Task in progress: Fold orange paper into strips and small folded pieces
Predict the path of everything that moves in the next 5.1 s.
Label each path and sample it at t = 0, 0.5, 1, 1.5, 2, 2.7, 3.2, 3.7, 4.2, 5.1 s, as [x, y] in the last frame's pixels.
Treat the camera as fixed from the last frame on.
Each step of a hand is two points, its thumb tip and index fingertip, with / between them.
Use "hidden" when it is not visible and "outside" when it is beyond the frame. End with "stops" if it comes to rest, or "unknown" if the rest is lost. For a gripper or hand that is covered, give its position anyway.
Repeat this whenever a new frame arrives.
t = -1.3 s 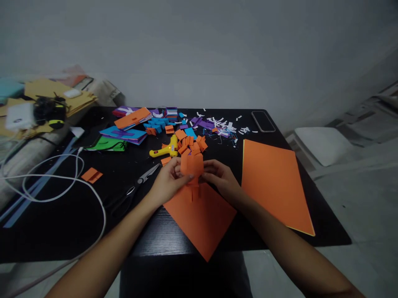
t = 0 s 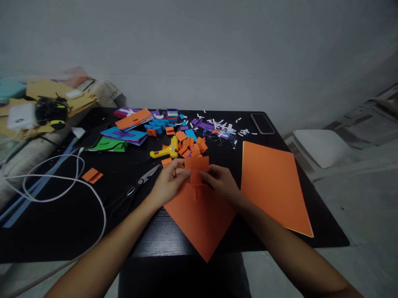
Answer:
small folded orange paper: [197, 173] [196, 172] [197, 172] [194, 169] [194, 178] [194, 183] [191, 179] [192, 180] [191, 179] [202, 166]
left hand: [193, 171]/[191, 165] [192, 169]/[190, 165] [197, 174]/[193, 177] [197, 176]/[193, 182] [194, 173]/[192, 170] [190, 173]/[190, 175] [194, 176]/[193, 176] [194, 176]/[194, 178] [191, 169]/[188, 173] [195, 174]/[193, 167]
right hand: [198, 172]/[201, 178] [198, 172]/[203, 180] [198, 172]/[203, 179] [200, 173]/[201, 172] [198, 178]/[197, 176] [199, 175]/[198, 176] [195, 181]/[194, 182] [195, 180]/[194, 181] [194, 181]/[196, 183] [202, 173]/[203, 168]

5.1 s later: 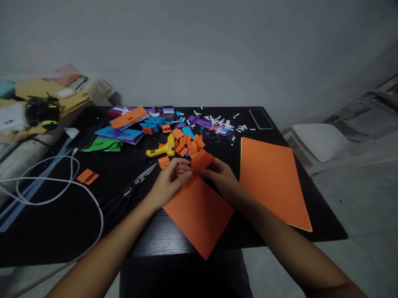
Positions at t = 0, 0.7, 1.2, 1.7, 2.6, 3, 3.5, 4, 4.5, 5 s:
small folded orange paper: [199, 164] [194, 173] [192, 178] [192, 177] [192, 176] [194, 174] [194, 178] stops
left hand: [192, 172]/[190, 165] [192, 175]/[191, 171] [189, 173]/[192, 173] [191, 175]/[191, 172] [191, 170]/[188, 173] [192, 174]/[189, 171] [185, 174]/[191, 174] [188, 173]/[191, 168] [191, 174]/[190, 172] [192, 174]/[191, 173]
right hand: [199, 171]/[201, 166] [195, 174]/[195, 171] [197, 177]/[193, 170] [193, 175]/[194, 176] [195, 176]/[195, 170] [195, 175]/[198, 172] [199, 173]/[196, 171] stops

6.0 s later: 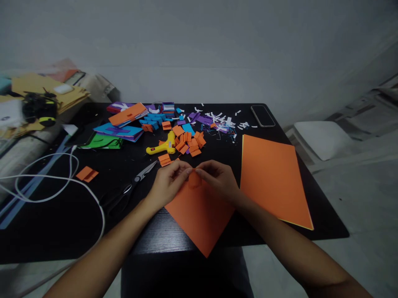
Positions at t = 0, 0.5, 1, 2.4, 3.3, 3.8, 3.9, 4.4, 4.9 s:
small folded orange paper: [194, 178] [195, 179] [194, 177] [194, 176] [194, 180] [194, 179] [194, 179] [194, 178] [187, 173]
left hand: [190, 170]/[191, 172] [192, 172]/[193, 173] [189, 168]/[190, 170] [192, 169]/[191, 174] [192, 172]/[192, 174] [192, 172]/[193, 173] [192, 171]/[193, 173] [192, 171]/[192, 173] [184, 161]/[184, 165]
right hand: [195, 171]/[197, 170] [196, 172]/[197, 172] [196, 172]/[197, 170] [200, 171]/[201, 171] [194, 172]/[195, 173] [195, 172]/[196, 172] [196, 172]/[196, 172] [195, 172]/[195, 172] [188, 189]/[189, 174]

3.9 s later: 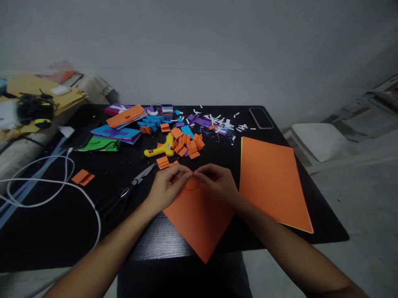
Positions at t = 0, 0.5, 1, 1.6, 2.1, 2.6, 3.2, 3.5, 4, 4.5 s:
small folded orange paper: [193, 182] [193, 181] [186, 176] [188, 173] [189, 172] [191, 169] [188, 173] [189, 172] [193, 171] [194, 174]
left hand: [191, 174]/[192, 176] [191, 173]/[191, 176] [183, 163]/[183, 168] [181, 175]/[193, 162] [195, 180]/[192, 162] [186, 172]/[188, 162] [187, 166]/[187, 167] [190, 170]/[190, 168] [190, 177]/[193, 173] [186, 183]/[196, 175]
right hand: [194, 175]/[195, 175] [194, 174]/[194, 175] [187, 192]/[188, 177] [196, 175]/[194, 172] [199, 172]/[197, 168] [197, 173]/[196, 167] [201, 178]/[196, 171] [196, 175]/[195, 172] [201, 168]/[208, 161] [199, 170]/[202, 164]

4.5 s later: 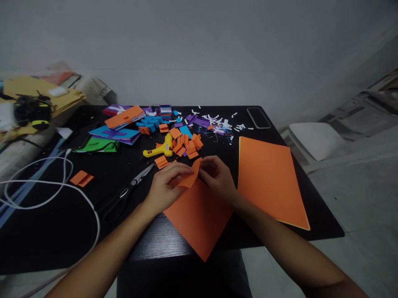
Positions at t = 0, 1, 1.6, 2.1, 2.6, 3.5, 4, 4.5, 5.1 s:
small folded orange paper: [192, 174] [192, 166] [191, 167] [188, 171] [188, 173] [197, 160] [198, 156] [204, 148] [201, 154]
black-handled scissors: [129, 187] [129, 187] [129, 187] [129, 187] [129, 187] [129, 187] [128, 191] [149, 180] [174, 166]
left hand: [185, 183]/[194, 174] [188, 173]/[189, 172] [189, 175]/[187, 171] [191, 176]/[188, 164] [191, 174]/[190, 174] [137, 184]/[138, 185] [122, 203]/[112, 204] unknown
right hand: [198, 170]/[200, 164] [197, 171]/[193, 169] [192, 176]/[195, 173] [193, 175]/[198, 166] [191, 177]/[194, 171] [199, 163]/[203, 162] [200, 162]/[203, 157] [206, 156]/[209, 154] [205, 160]/[209, 157]

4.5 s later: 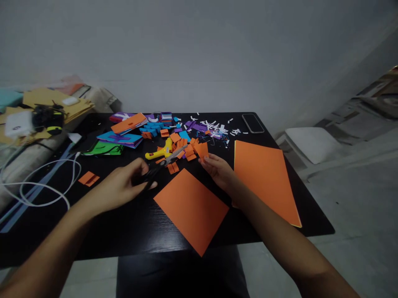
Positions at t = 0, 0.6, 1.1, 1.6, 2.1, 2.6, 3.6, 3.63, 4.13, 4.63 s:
small folded orange paper: [201, 151] [198, 155] [193, 161] stops
black-handled scissors: [151, 177] [173, 165] [176, 169] stops
right hand: [203, 158]/[206, 157] [202, 161]/[205, 158] [199, 168]/[202, 164] [198, 168]/[201, 163] [199, 167]/[198, 163] stops

